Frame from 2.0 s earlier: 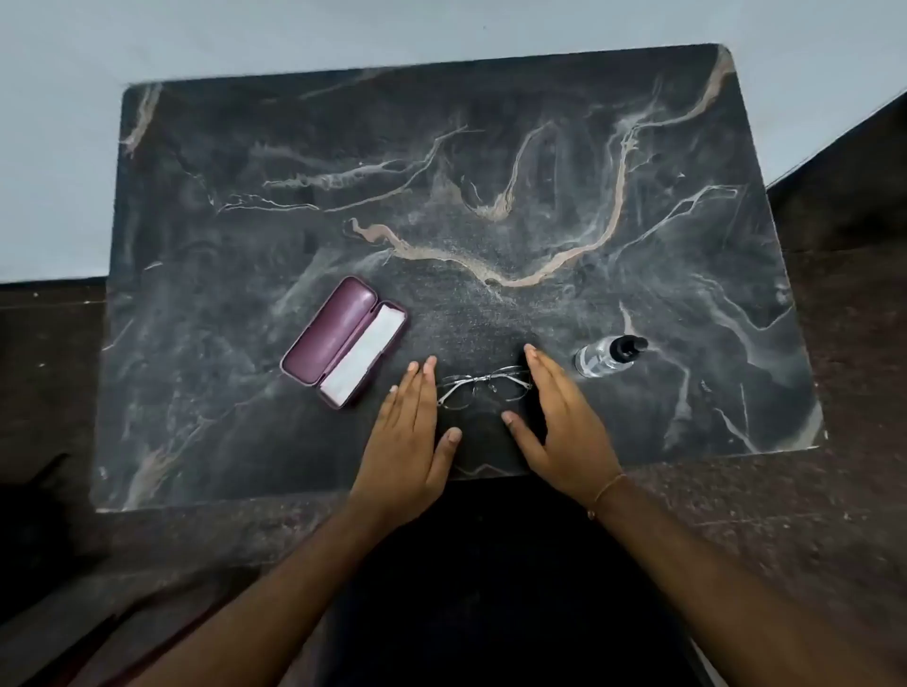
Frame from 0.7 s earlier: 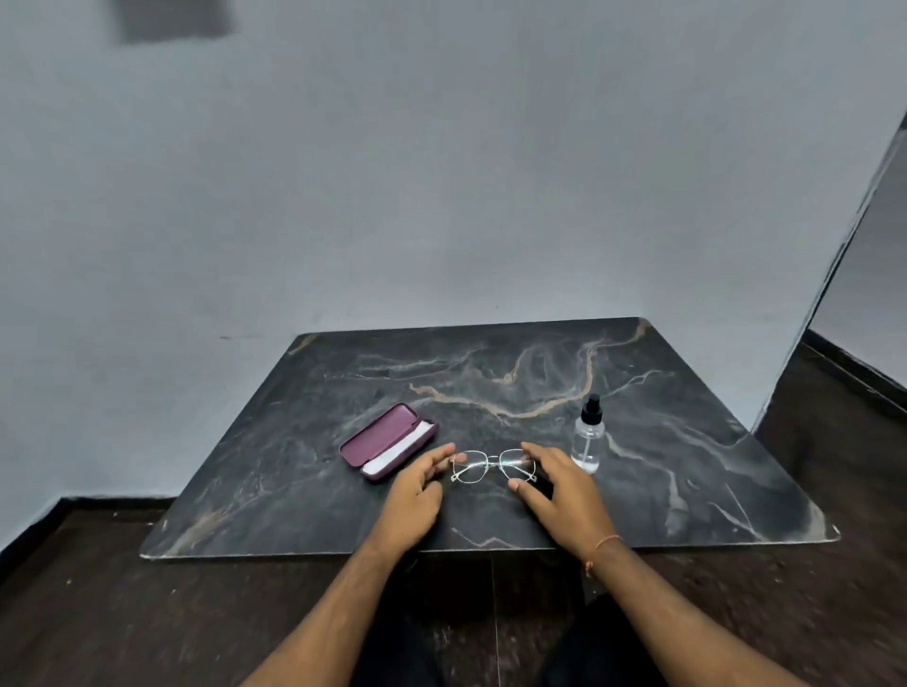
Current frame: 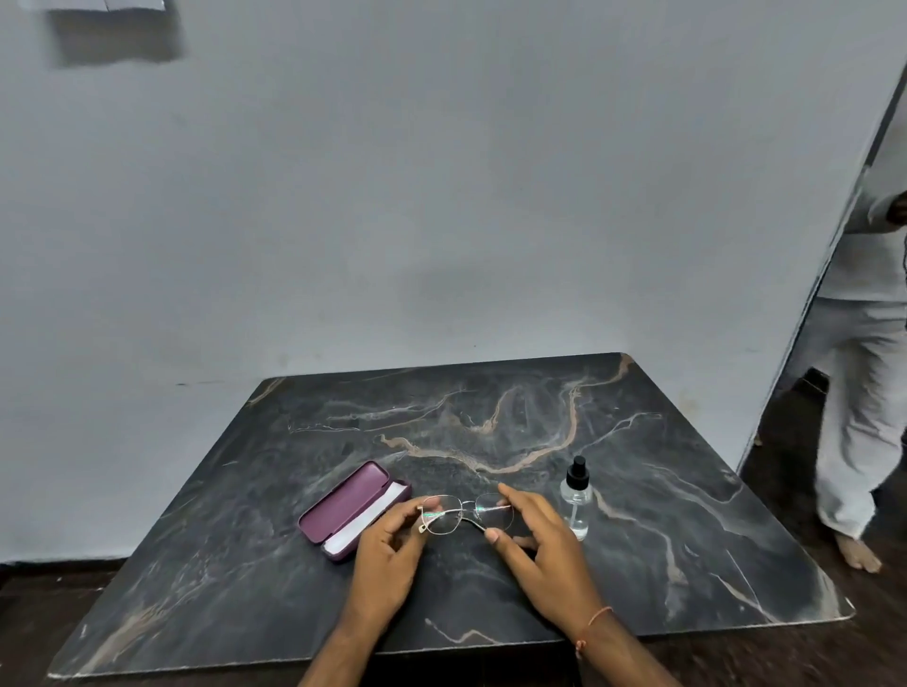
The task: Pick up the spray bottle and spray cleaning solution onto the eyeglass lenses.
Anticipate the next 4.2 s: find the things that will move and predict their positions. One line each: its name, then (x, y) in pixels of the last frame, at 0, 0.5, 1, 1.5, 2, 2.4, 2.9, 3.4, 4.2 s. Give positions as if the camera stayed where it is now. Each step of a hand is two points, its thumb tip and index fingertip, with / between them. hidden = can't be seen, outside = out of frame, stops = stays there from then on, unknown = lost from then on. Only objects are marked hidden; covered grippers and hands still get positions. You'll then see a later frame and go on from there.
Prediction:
clear spray bottle with black nozzle: (575, 500) (575, 500) (575, 500) (575, 500) (575, 500) (575, 500) (571, 502) (583, 561) (523, 519)
left hand: (431, 516)/(442, 497) (412, 511)/(425, 476) (403, 513)/(410, 470) (407, 510)/(421, 480) (423, 525)/(434, 538) (421, 525)/(433, 537) (414, 520)/(426, 533) stops
right hand: (492, 529)/(501, 478) (493, 522)/(508, 464) (489, 535)/(498, 493) (512, 507)/(502, 481) (521, 500)/(512, 476) (541, 502)/(547, 473) (551, 502)/(589, 458) (584, 537)/(561, 494) (505, 526)/(499, 473)

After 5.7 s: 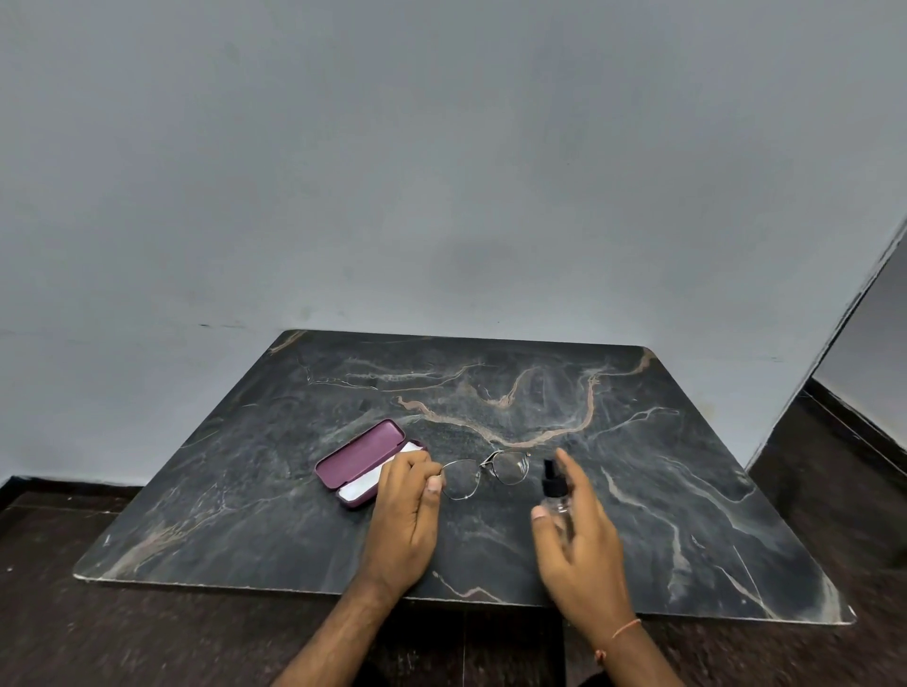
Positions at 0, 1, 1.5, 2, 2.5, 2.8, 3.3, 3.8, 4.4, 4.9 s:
metal-framed eyeglasses: (483, 469) (482, 469) (526, 499) (500, 498) (492, 540) (491, 515) (478, 512) (480, 499) (486, 472) (485, 471)
clear spray bottle with black nozzle: (557, 503) (629, 495) (629, 495) (629, 495) (629, 495) (629, 495) (629, 495) (629, 495) (629, 495) (572, 501)
left hand: (433, 472)/(444, 487) (425, 480)/(442, 486) (453, 492)/(480, 480) (427, 500)/(458, 485) (528, 561)/(511, 519) (487, 521)/(489, 513) (429, 519)/(433, 513) (437, 501)/(446, 488) (445, 480)/(449, 463) (445, 476)/(447, 462)
right hand: (538, 510)/(553, 454) (580, 519)/(574, 514) (449, 480)/(447, 501) (463, 444)/(455, 456) (504, 415)/(500, 441) (526, 411)/(525, 439) (541, 433)/(536, 453) (533, 456)/(537, 446) (585, 489)/(633, 446) (558, 506)/(596, 447)

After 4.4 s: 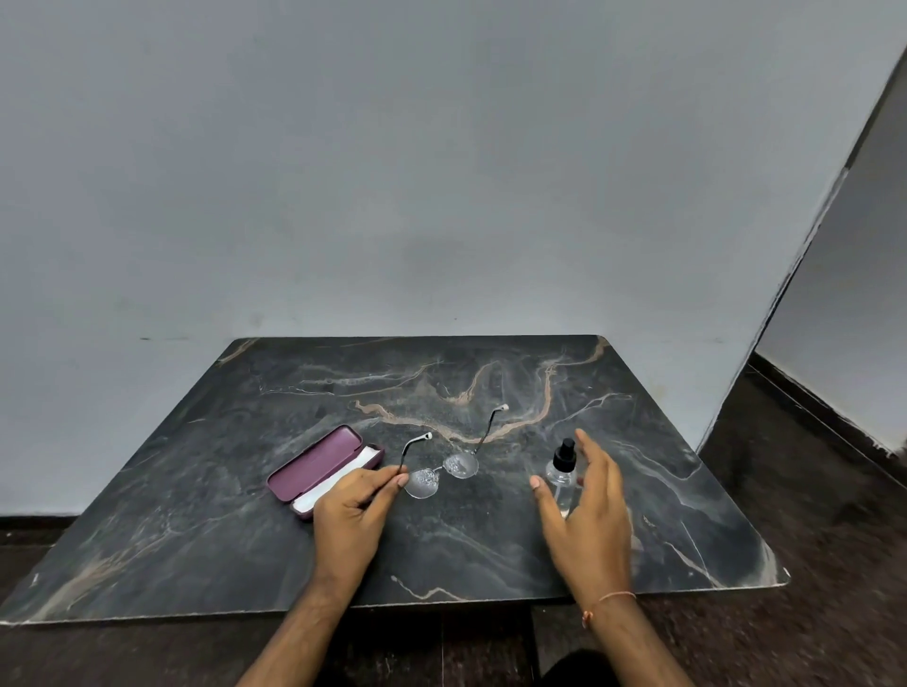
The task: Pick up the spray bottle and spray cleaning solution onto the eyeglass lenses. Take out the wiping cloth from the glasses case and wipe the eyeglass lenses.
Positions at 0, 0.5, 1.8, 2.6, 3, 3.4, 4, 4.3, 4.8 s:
clear spray bottle with black nozzle: (561, 477) (513, 496) (471, 481) (493, 481) (549, 481) (570, 464) stops
left hand: (400, 483)/(403, 465) (400, 479)/(401, 465) (398, 476)/(399, 463) (399, 480)/(400, 465) (401, 478)/(402, 466) (400, 478)/(403, 467) (403, 484)/(408, 476) (403, 498)/(409, 491) (385, 501)/(412, 480)
right hand: (537, 480)/(580, 434) (510, 500)/(544, 438) (469, 488)/(461, 428) (485, 490)/(474, 446) (526, 479)/(545, 432) (547, 471)/(593, 428) (512, 462)/(502, 485) (512, 491)/(509, 504) (509, 505)/(511, 516)

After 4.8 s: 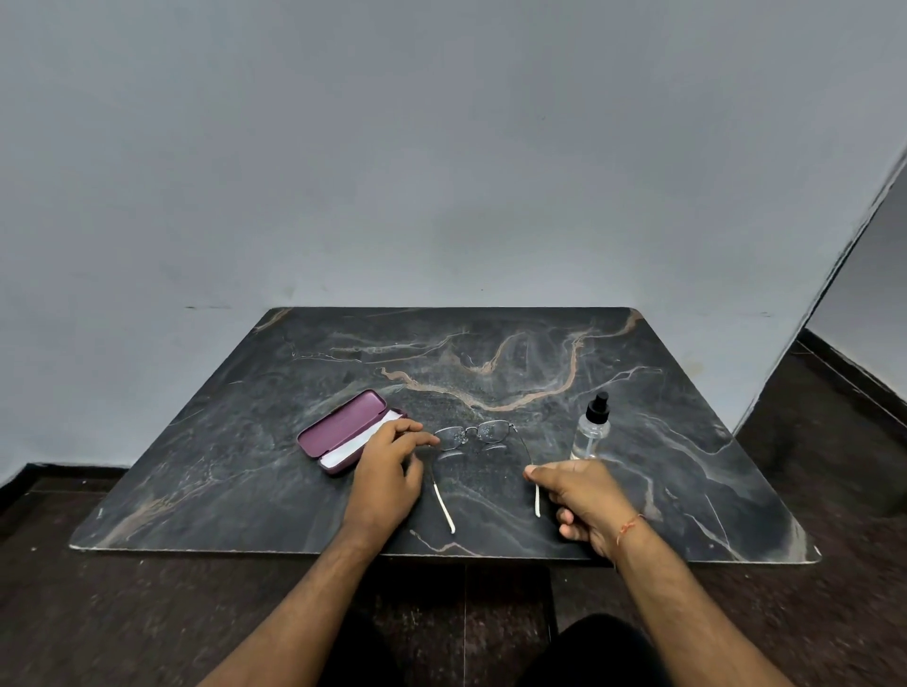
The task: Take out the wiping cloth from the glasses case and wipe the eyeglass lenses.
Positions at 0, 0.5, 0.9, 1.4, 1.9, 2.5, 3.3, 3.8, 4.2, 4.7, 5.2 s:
white wiping cloth: (354, 443) (354, 443) (354, 443) (350, 453) (343, 450) (403, 442) (442, 465) (453, 463) (459, 463) (462, 476) (494, 468)
left hand: (406, 461)/(433, 443) (328, 451)/(330, 436) (346, 464)/(335, 436) (354, 468)/(336, 437) (354, 468)/(336, 436) (341, 453)/(333, 441) (434, 429)/(446, 444) (440, 428)/(453, 437) (456, 440)/(463, 434) (446, 453)/(441, 451) (420, 460)/(436, 437)
right hand: (527, 470)/(529, 481) (511, 464)/(515, 450) (389, 432)/(392, 425) (363, 450)/(386, 440) (370, 436)/(374, 437) (432, 429)/(431, 436) (478, 471)/(462, 436) (469, 452)/(453, 424) (462, 463)/(455, 452) (466, 474)/(463, 465) (502, 461)/(498, 447)

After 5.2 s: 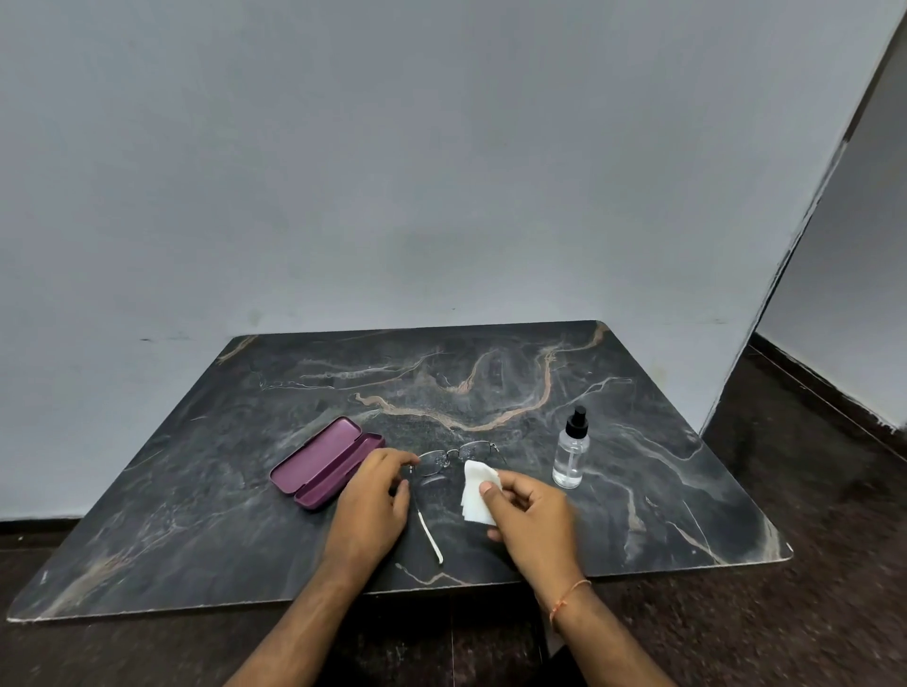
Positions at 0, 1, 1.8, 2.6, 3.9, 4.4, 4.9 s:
white wiping cloth: (479, 492) (477, 465) (435, 477) stops
left hand: (402, 488)/(418, 463) (427, 489)/(431, 478) stops
right hand: (486, 484)/(481, 470) (485, 457)/(476, 444) (443, 496)/(427, 482) (441, 487)/(430, 472) (448, 493)/(436, 485) (444, 481)/(432, 469) (443, 485)/(433, 473)

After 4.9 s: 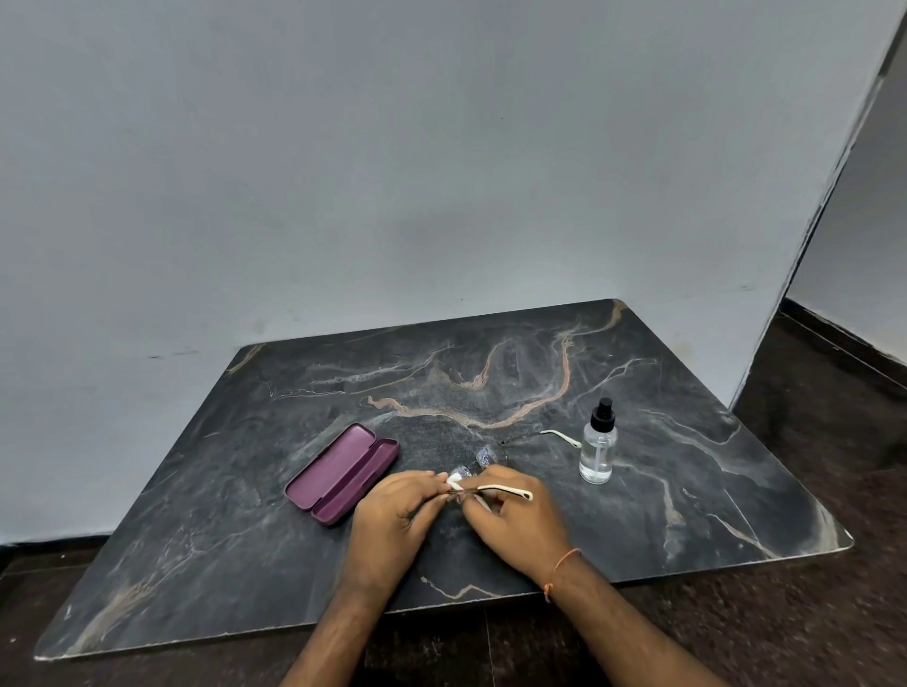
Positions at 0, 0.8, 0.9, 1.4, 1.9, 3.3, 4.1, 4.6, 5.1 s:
metal-framed eyeglasses: (475, 465) (475, 463) (475, 464) (474, 465) (476, 466) (485, 463) (493, 462) (490, 460) (481, 455)

